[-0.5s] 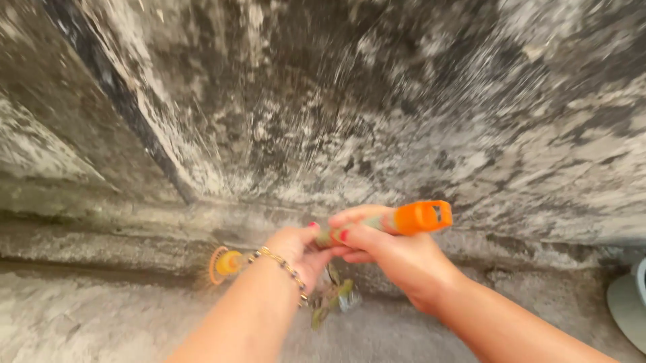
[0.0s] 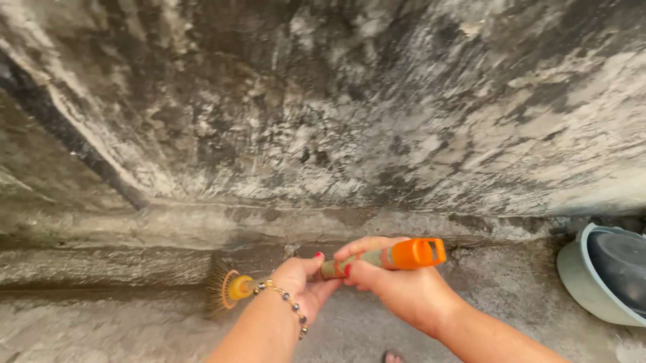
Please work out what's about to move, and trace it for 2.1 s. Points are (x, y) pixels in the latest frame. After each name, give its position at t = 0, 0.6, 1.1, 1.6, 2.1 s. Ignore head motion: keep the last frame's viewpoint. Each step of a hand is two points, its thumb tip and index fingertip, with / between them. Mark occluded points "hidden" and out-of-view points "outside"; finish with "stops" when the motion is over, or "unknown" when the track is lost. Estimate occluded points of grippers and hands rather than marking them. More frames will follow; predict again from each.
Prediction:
stick broom with orange-capped handle: (333, 269) (454, 255) (427, 225) (314, 251) (357, 275)
left hand: (319, 254)/(327, 261) (429, 242)/(435, 252) (395, 214)/(407, 218) (301, 240)/(309, 243) (344, 268)/(349, 270)
right hand: (352, 269)/(340, 259) (497, 251)/(478, 243) (465, 205)/(444, 203) (335, 234)/(326, 234) (381, 264)/(373, 260)

